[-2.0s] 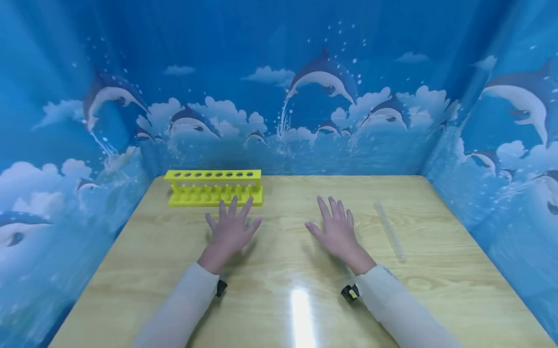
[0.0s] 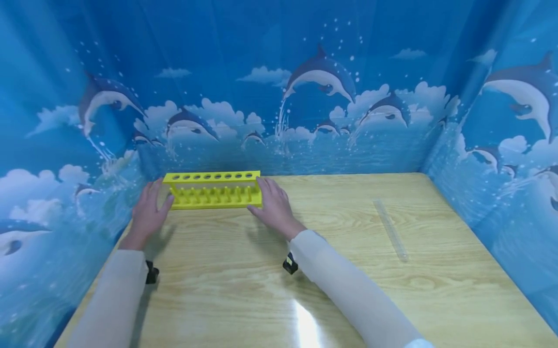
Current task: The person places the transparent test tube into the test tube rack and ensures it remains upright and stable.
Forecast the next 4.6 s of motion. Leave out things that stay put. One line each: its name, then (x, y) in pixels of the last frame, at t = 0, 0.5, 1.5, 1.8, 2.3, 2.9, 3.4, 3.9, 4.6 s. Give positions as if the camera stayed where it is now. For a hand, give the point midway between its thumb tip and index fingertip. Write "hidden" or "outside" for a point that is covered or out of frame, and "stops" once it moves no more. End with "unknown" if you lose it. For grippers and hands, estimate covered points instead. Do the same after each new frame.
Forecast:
yellow test tube rack: (214, 189) (214, 189) (214, 189) (214, 189) (214, 191) (215, 191) (215, 192) (217, 196) (223, 201)
left hand: (164, 186) (164, 183) (173, 184) (173, 186) (172, 184) (170, 185) (169, 188) (173, 192) (176, 198)
right hand: (251, 192) (247, 185) (244, 183) (244, 188) (246, 187) (247, 187) (247, 187) (252, 189) (260, 193)

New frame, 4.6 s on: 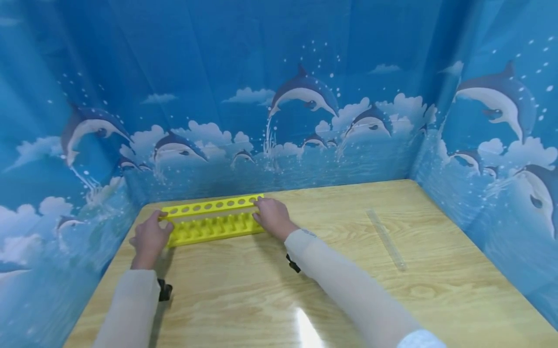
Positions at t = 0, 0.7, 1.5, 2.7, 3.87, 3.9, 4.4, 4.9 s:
yellow test tube rack: (214, 219) (223, 224) (237, 227) (257, 233) (271, 238) (271, 237) (276, 239) (280, 240)
left hand: (165, 220) (175, 224) (189, 228) (208, 234) (222, 236) (222, 236) (227, 238) (233, 240)
right hand: (251, 209) (261, 212) (277, 218) (297, 223) (313, 228) (313, 228) (319, 230) (324, 232)

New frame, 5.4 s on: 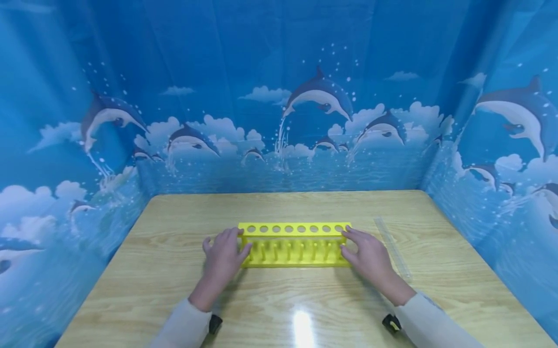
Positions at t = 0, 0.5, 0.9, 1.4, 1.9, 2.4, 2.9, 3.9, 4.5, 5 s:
yellow test tube rack: (295, 244) (299, 245) (302, 247) stops
left hand: (246, 239) (250, 239) (253, 241) (256, 243) (256, 243) (254, 237) (250, 229) stops
right hand: (340, 240) (345, 242) (349, 244) (353, 244) (353, 244) (354, 242) (361, 229) (382, 227) (386, 229) (386, 231)

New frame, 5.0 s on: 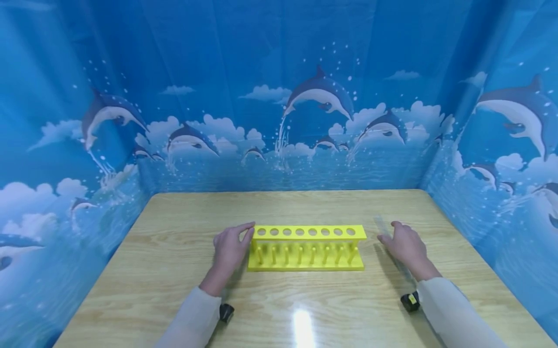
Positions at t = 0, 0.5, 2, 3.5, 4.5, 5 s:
transparent test tube: (394, 247) (394, 247) (394, 248) (392, 246) (391, 233) (387, 224)
right hand: (386, 231) (387, 234) (386, 244) (387, 238) (385, 219) (382, 212)

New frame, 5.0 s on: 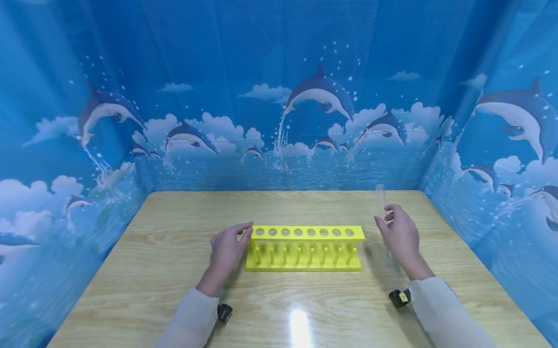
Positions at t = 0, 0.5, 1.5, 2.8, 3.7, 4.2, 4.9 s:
transparent test tube: (386, 225) (382, 219) (378, 211) (389, 208) (385, 208) (379, 208) (372, 207)
right hand: (381, 213) (378, 207) (377, 209) (389, 206) (383, 206) (377, 206) (370, 207)

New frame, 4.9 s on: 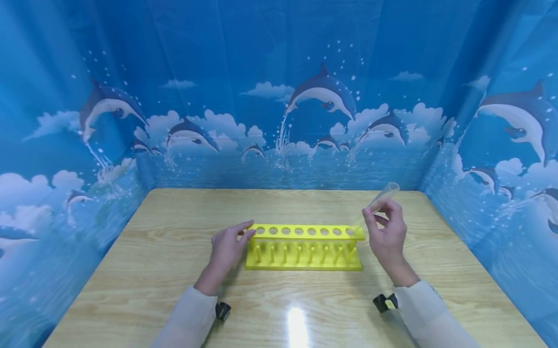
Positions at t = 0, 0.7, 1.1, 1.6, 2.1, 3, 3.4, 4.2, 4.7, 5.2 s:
transparent test tube: (373, 207) (369, 207) (365, 211) (363, 213) (361, 216) (359, 220) (359, 221) (358, 222) (356, 225) (355, 226)
right hand: (371, 207) (367, 208) (364, 208) (361, 209) (360, 211) (359, 213) stops

